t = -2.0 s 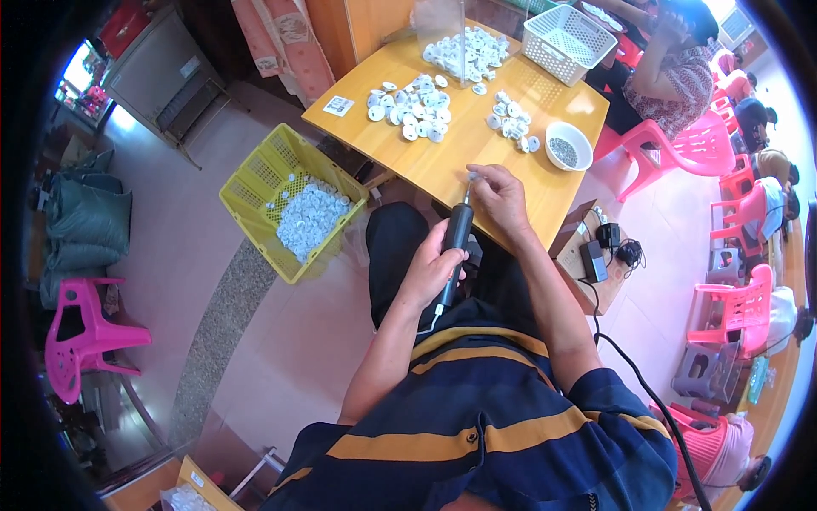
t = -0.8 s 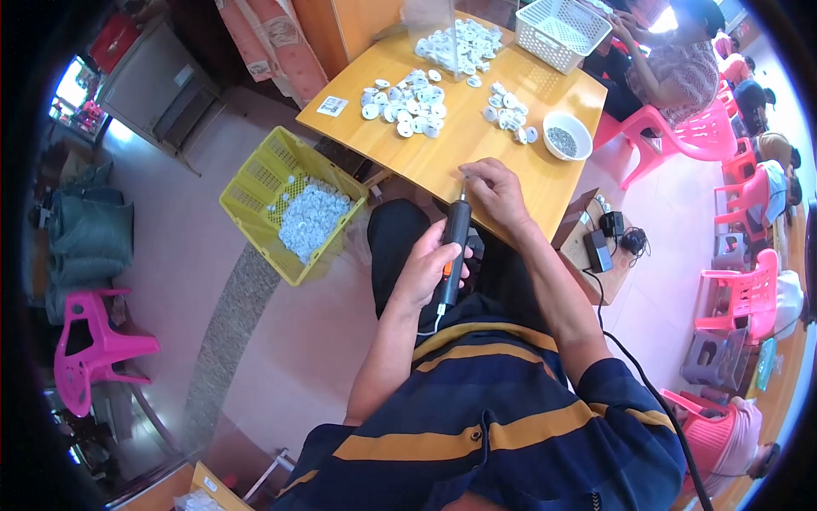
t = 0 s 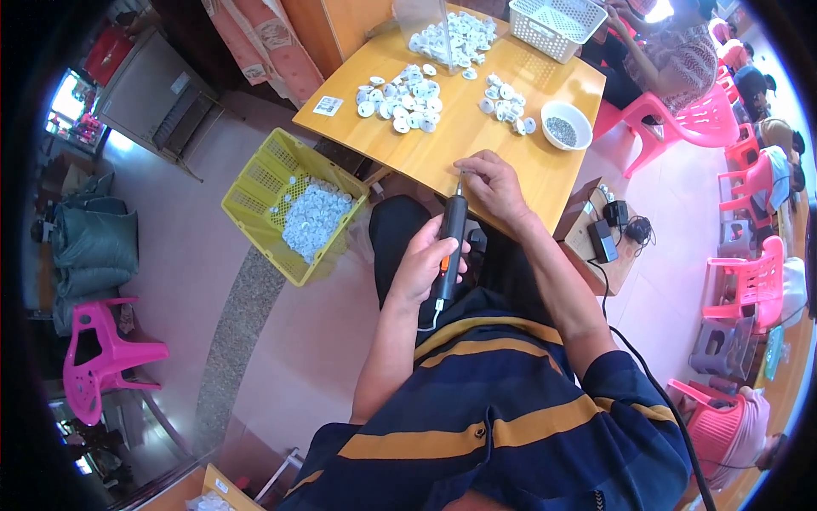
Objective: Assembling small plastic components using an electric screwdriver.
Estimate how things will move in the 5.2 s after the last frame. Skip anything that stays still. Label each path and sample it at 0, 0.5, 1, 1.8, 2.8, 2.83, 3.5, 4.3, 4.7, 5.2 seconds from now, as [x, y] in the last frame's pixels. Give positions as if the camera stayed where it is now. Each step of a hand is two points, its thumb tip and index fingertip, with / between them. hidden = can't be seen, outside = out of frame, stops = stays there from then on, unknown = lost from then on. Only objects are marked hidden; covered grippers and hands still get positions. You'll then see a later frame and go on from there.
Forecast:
black electric screwdriver: [452, 235] [450, 235] [449, 235] [448, 230] [437, 229] [437, 228] [438, 229] [434, 229] [439, 231] [444, 231]
left hand: [455, 240]/[458, 218] [455, 243]/[454, 216] [455, 242]/[453, 215] [450, 235]/[453, 212] [438, 232]/[441, 209] [439, 233]/[441, 209] [439, 233]/[439, 209] [437, 236]/[434, 210] [442, 237]/[441, 211] [446, 237]/[447, 212]
right hand: [470, 174]/[460, 166] [468, 176]/[458, 167] [470, 176]/[458, 167] [469, 166]/[462, 158] [533, 109]/[533, 106] [540, 109]/[540, 105] [484, 79]/[482, 73] [453, 81]/[454, 78] [554, 101]/[556, 101] [554, 125]/[556, 125]

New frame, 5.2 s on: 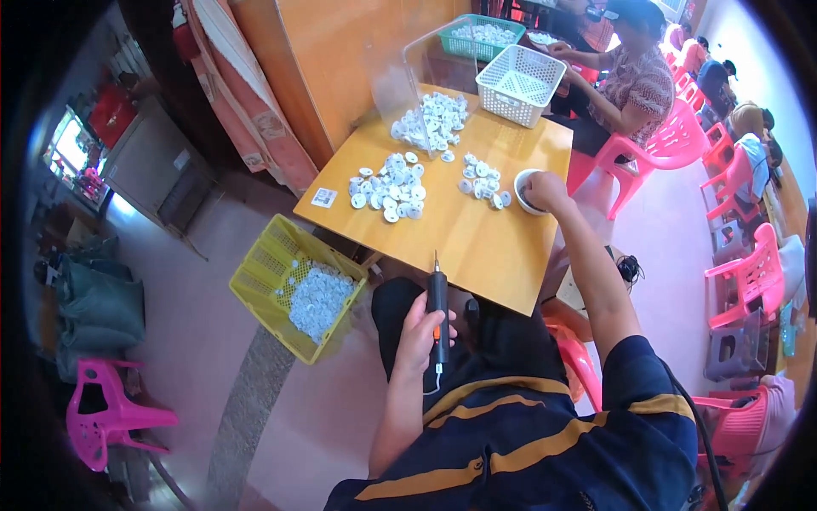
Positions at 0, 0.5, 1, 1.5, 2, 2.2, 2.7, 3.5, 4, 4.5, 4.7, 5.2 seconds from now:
black electric screwdriver: [438, 308] [440, 308] [450, 312] stops
small white round plastic part: hidden hidden hidden hidden hidden hidden hidden hidden hidden [487, 209] [478, 222] [474, 231]
left hand: [440, 313]/[439, 290] [442, 312]/[441, 290] [453, 319]/[451, 289] [458, 322]/[455, 292] [456, 323]/[452, 293] [456, 323]/[450, 290] [452, 324]/[451, 295] [453, 320]/[452, 290] [449, 318]/[446, 289] [450, 318]/[446, 288] [453, 319]/[449, 289] [456, 319]/[452, 289]
right hand: [529, 191]/[531, 191] [528, 185]/[527, 182] [478, 225]/[478, 220] [462, 244]/[461, 237] [459, 249]/[456, 243] [460, 249]/[456, 243] [458, 249]/[454, 245] [463, 234]/[458, 227] [486, 200]/[486, 188] [485, 213]/[487, 208] [481, 222]/[482, 218] [468, 233]/[471, 220]

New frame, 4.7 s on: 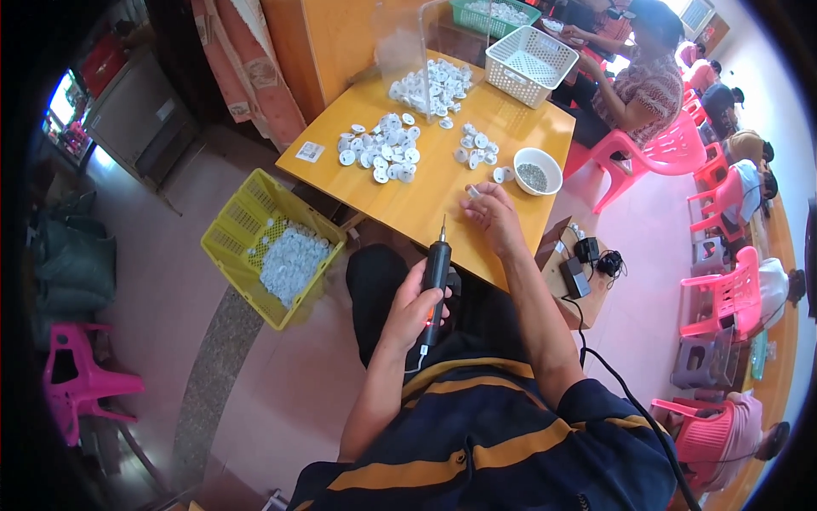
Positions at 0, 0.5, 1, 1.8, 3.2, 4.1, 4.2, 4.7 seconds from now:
small white round plastic part: [474, 193] [468, 201] [465, 208] [457, 214] stops
right hand: [477, 192]/[478, 189] [461, 202]/[466, 190] [466, 206]/[457, 202] [458, 210]/[449, 208] [457, 213]/[447, 210] [452, 217]/[444, 214] stops

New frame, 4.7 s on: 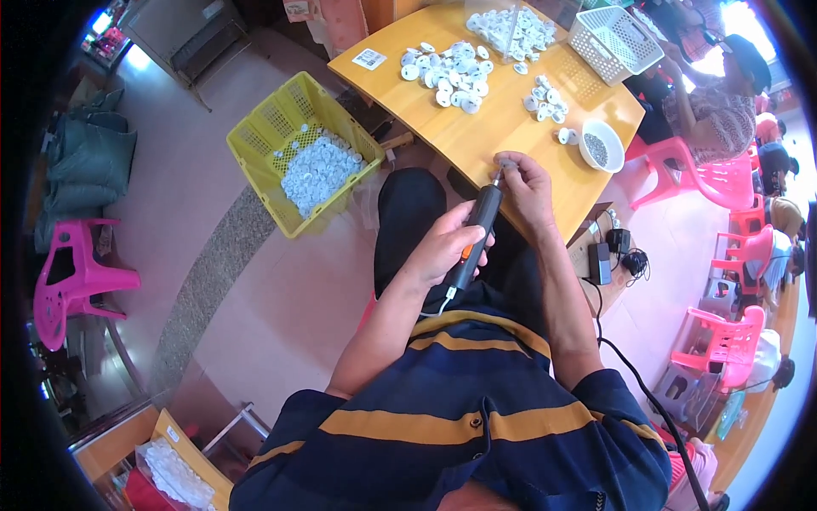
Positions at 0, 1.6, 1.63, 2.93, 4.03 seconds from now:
black electric screwdriver: [479, 226] [453, 210] [456, 210] [474, 225] [483, 231]
small white round plastic part: [507, 164] [434, 116] stops
left hand: [482, 230]/[491, 208] [457, 211]/[460, 190] [458, 211]/[461, 191] [479, 233]/[481, 203] [489, 245]/[493, 209]
right hand: [504, 163]/[496, 157] [575, 123]/[578, 120] [584, 126]/[587, 124] [529, 150]/[531, 156] [518, 159]/[518, 159]

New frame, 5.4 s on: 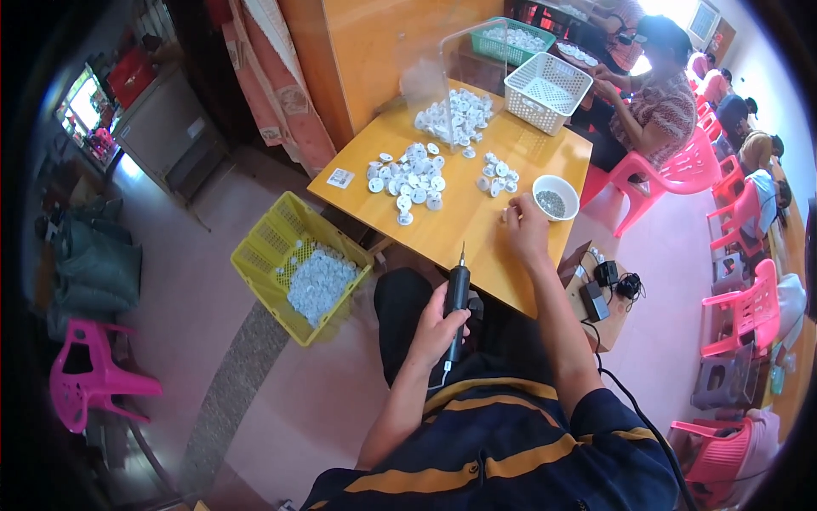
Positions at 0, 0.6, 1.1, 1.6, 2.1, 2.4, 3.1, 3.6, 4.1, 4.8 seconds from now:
small white round plastic part: [508, 215] [488, 215] [489, 221] [484, 224] [473, 233] [471, 237] [470, 239] [469, 239] [467, 241] [464, 245]
right hand: [512, 212]/[510, 204] [486, 216]/[485, 202] [490, 217]/[485, 213] [484, 223]/[482, 216] [474, 232]/[468, 226] [470, 236]/[465, 231] [468, 242]/[465, 235] [468, 241]/[465, 232] [467, 243]/[463, 235] [466, 247]/[460, 238]

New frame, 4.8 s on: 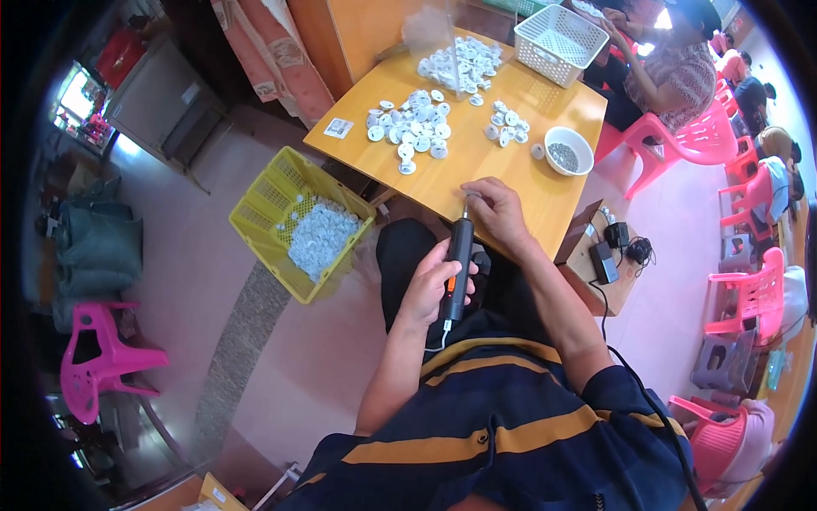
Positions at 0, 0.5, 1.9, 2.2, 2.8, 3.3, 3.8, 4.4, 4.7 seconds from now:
small white round plastic part: [471, 195] [470, 193] [470, 183] [444, 174] [421, 161] stops
left hand: [458, 263]/[465, 241] [458, 264]/[462, 238] [450, 262]/[462, 239] [441, 259]/[451, 234] [444, 258]/[452, 233] [450, 263]/[457, 239] stops
right hand: [473, 198]/[467, 189] [473, 198]/[466, 190] [468, 192]/[463, 184] [446, 180]/[451, 172] [564, 144]/[564, 140] [561, 149]/[562, 150] [556, 148]/[558, 150] stops

